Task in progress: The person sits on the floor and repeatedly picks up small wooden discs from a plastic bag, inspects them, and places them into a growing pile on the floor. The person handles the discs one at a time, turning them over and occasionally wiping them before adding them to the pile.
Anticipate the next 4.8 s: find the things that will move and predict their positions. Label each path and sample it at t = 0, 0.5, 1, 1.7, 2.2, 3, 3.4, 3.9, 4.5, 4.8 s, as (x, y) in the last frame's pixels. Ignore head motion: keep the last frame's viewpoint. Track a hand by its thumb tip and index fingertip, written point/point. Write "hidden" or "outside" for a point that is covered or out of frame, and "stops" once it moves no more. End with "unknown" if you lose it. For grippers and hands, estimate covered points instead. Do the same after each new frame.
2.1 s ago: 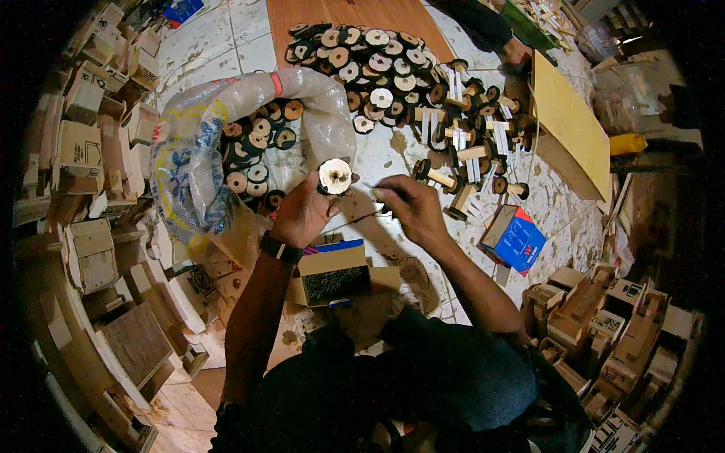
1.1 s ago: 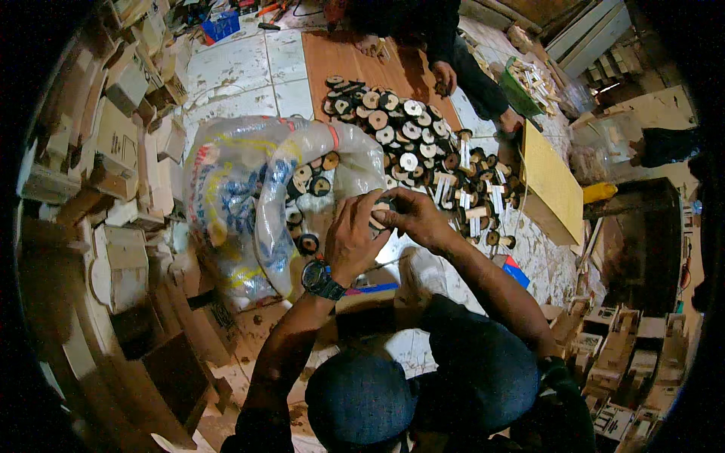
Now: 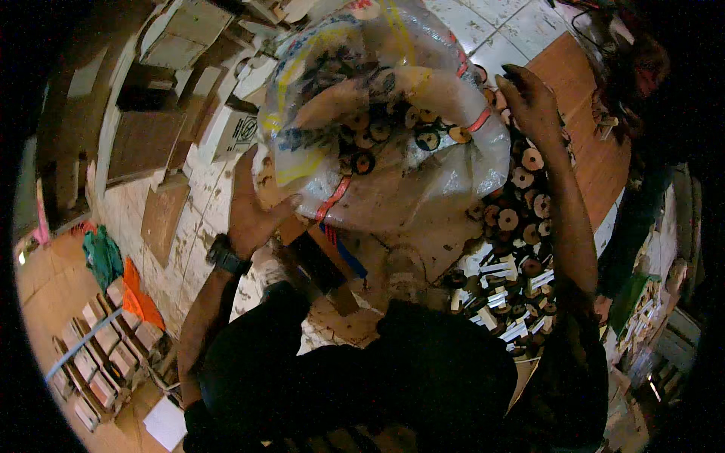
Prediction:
woven plastic sack of discs: (379, 125) (350, 103) (336, 118) (264, 262) (186, 297) (203, 303) (200, 293) (241, 269) (255, 261) (252, 260)
open blue cardboard box of screws: (323, 260) (323, 260) (323, 260) hidden hidden (330, 267) (298, 140) (288, 152) (292, 142) (293, 138)
left hand: (289, 193)/(255, 152) (234, 110)/(244, 100) (232, 98)/(237, 81) (174, 295)/(186, 263) (103, 355)/(94, 336) (126, 347)/(120, 332) (145, 304)/(143, 289) (160, 291)/(167, 280) (268, 206)/(271, 190) (293, 231)/(292, 213)
right hand: (506, 89)/(513, 70) (417, 24)/(418, 17) (411, 15)/(414, 17) (347, 103)/(332, 111) (183, 239)/(175, 219) (329, 242)/(319, 214) (275, 133)/(269, 123) (271, 163)/(281, 147) (314, 145)/(300, 132) (313, 137)/(304, 129)

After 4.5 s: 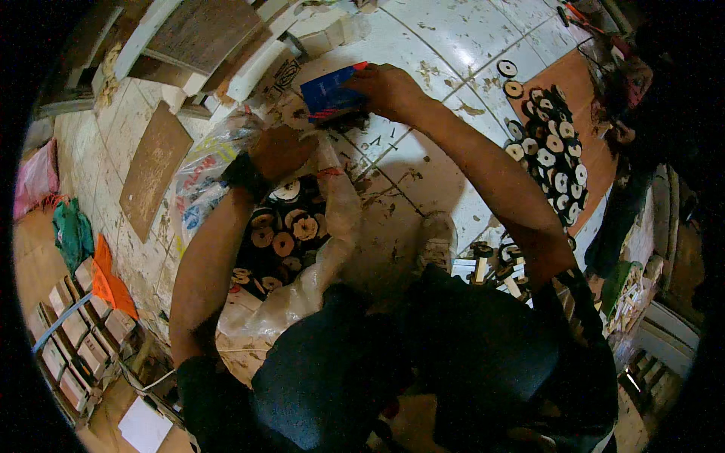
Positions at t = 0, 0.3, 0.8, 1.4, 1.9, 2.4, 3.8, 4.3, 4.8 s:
woven plastic sack of discs: (270, 226) (269, 223) (270, 220) (266, 213) stops
open blue cardboard box of screws: (335, 95) (335, 93) (331, 71) (329, 55) stops
black-rimmed wooden disc: hidden hidden hidden hidden (328, 225) (376, 166) hidden hidden hidden
black-rimmed wooden disc: hidden hidden hidden hidden hidden hidden hidden (354, 173) (376, 152)
left hand: (299, 160)/(303, 143) (325, 189)/(325, 171) (341, 187)/(330, 181) (316, 246)/(313, 228) (327, 246)/(320, 220) (367, 177)/(370, 166) (302, 250)/(294, 230) (352, 182)/(358, 174) (376, 162)/(370, 141)
right hand: (363, 101)/(349, 85) (361, 94)/(350, 85) (341, 38)/(335, 31) (371, 109)/(367, 96) (392, 127)/(394, 120) (400, 180)/(398, 169) (397, 158)/(404, 143) (388, 144)/(396, 134) (402, 161)/(401, 151)

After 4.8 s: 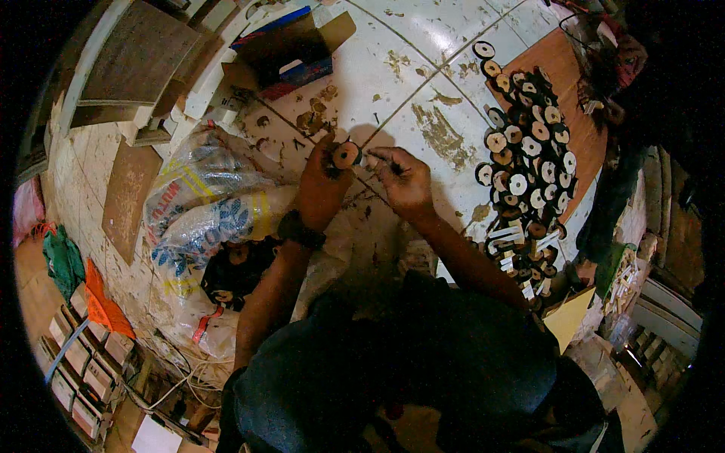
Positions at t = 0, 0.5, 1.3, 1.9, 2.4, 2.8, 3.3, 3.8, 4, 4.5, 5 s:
black-rimmed wooden disc: (346, 155) (364, 169) hidden hidden hidden hidden hidden hidden hidden hidden hidden
black-rimmed wooden disc: hidden hidden hidden hidden (302, 239) (329, 209) hidden hidden hidden hidden hidden
black-rimmed wooden disc: hidden hidden hidden hidden hidden hidden hidden hidden hidden (303, 245) (318, 214)
small black screw: (367, 153) (370, 167) hidden hidden hidden hidden hidden hidden hidden hidden hidden
small black screw: hidden hidden hidden (375, 144) (338, 197) hidden hidden hidden hidden hidden hidden
small black screw: hidden hidden hidden hidden hidden hidden hidden hidden hidden (353, 182) (342, 193)
left hand: (346, 166)/(338, 143) (362, 188)/(358, 150) (287, 258)/(274, 238) (307, 243)/(282, 221) (291, 241)/(298, 233) (306, 212)/(333, 202) (319, 211)/(333, 209) (308, 245)/(296, 224) (310, 249)/(301, 226) (298, 248)/(289, 230) (312, 233)/(310, 217)
right hand: (373, 163)/(371, 153) (365, 171)/(368, 162) (380, 125)/(389, 108) (374, 151)/(372, 143) (344, 207)/(344, 194) (341, 219)/(335, 201) (445, 137)/(452, 120) (364, 152)/(351, 139) (357, 156)/(347, 145) (355, 193)/(349, 189) (345, 207)/(338, 198)

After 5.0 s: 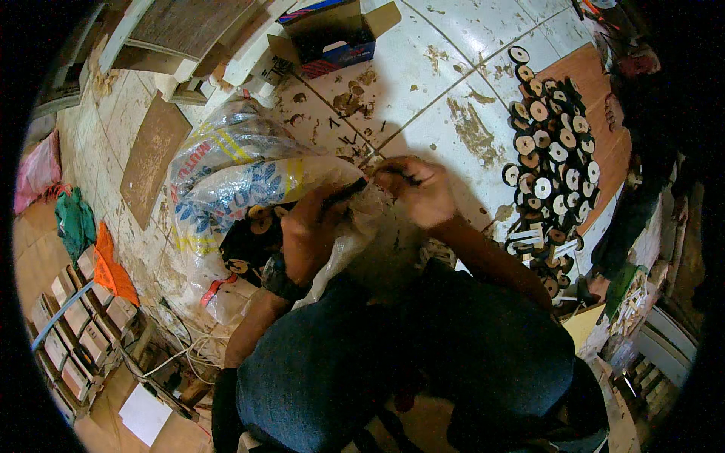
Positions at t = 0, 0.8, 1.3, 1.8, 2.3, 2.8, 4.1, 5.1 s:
black-rimmed wooden disc: (349, 190) (519, 103) hidden hidden hidden hidden hidden hidden
black-rimmed wooden disc: hidden hidden hidden hidden hidden hidden (329, 218) (329, 195)
small black screw: hidden hidden hidden (392, 123) (395, 154) (393, 162) hidden hidden
left hand: (340, 208)/(341, 192) (318, 237)/(317, 214) (299, 240)/(302, 210) (279, 243)/(285, 215) (287, 230)/(293, 208) (281, 231)/(289, 212) (331, 232)/(325, 203) (298, 192)/(337, 170)
right hand: (377, 185)/(370, 176) (506, 107)/(511, 97) (479, 99)/(478, 89) (394, 129)/(391, 119) (399, 158)/(394, 157) (397, 168)/(393, 164) (524, 102)/(534, 92) (382, 124)/(381, 113)

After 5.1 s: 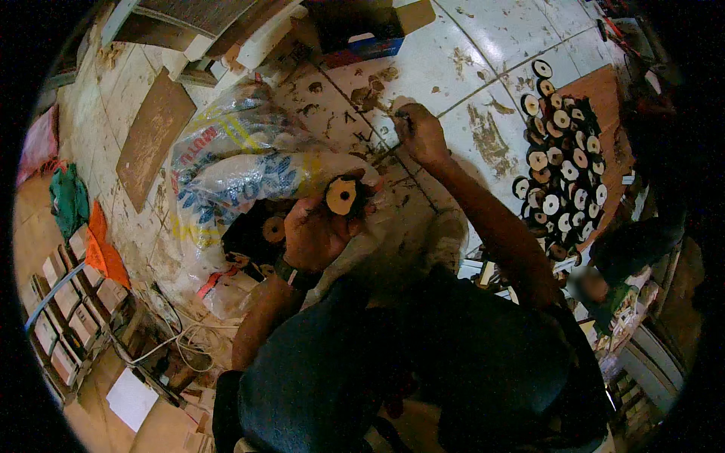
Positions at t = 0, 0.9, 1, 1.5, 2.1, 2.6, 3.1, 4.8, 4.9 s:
black-rimmed wooden disc: (343, 196) (400, 171) (402, 178) (556, 104) hidden hidden hidden hidden hidden
black-rimmed wooden disc: hidden hidden hidden hidden hidden (346, 190) (385, 169) hidden hidden
left hand: (312, 191)/(353, 169) (398, 182)/(401, 155) (399, 183)/(404, 159) (320, 227)/(313, 210) (356, 227)/(351, 202) (324, 196)/(346, 181) (362, 169)/(383, 163) (327, 209)/(350, 190) (319, 199)/(353, 184)
right hand: (399, 123)/(398, 112) (406, 172)/(409, 151) (412, 169)/(416, 146) (543, 104)/(548, 95) (410, 113)/(412, 92) (399, 108)/(398, 100) (408, 183)/(397, 162) (404, 113)/(400, 105) (407, 113)/(404, 105)

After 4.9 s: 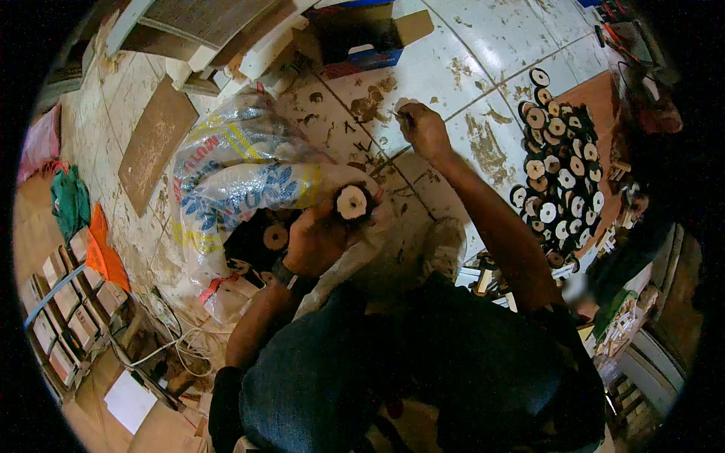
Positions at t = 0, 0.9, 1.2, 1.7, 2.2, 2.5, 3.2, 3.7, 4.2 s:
black-rimmed wooden disc: (351, 203) (404, 184) (440, 157) (547, 111) (503, 137) stops
black-rimmed wooden disc: hidden hidden hidden hidden hidden (326, 214) (384, 195) (385, 194) (397, 191)
small black screw: hidden hidden hidden hidden hidden (408, 146) (401, 172) (395, 184) hidden
left hand: (319, 204)/(352, 189) (398, 204)/(398, 164) (403, 202)/(398, 166) (329, 234)/(327, 213) (341, 240)/(342, 219) (330, 229)/(320, 199) (364, 238)/(384, 227) (369, 241)/(388, 229) (379, 231)/(400, 219)
right hand: (405, 120)/(403, 112) (409, 179)/(412, 158) (443, 157)/(444, 140) (547, 106)/(551, 93) (373, 123)/(373, 114) (412, 153)/(411, 144) (405, 182)/(397, 178) (395, 193)/(387, 187) (409, 189)/(402, 186)

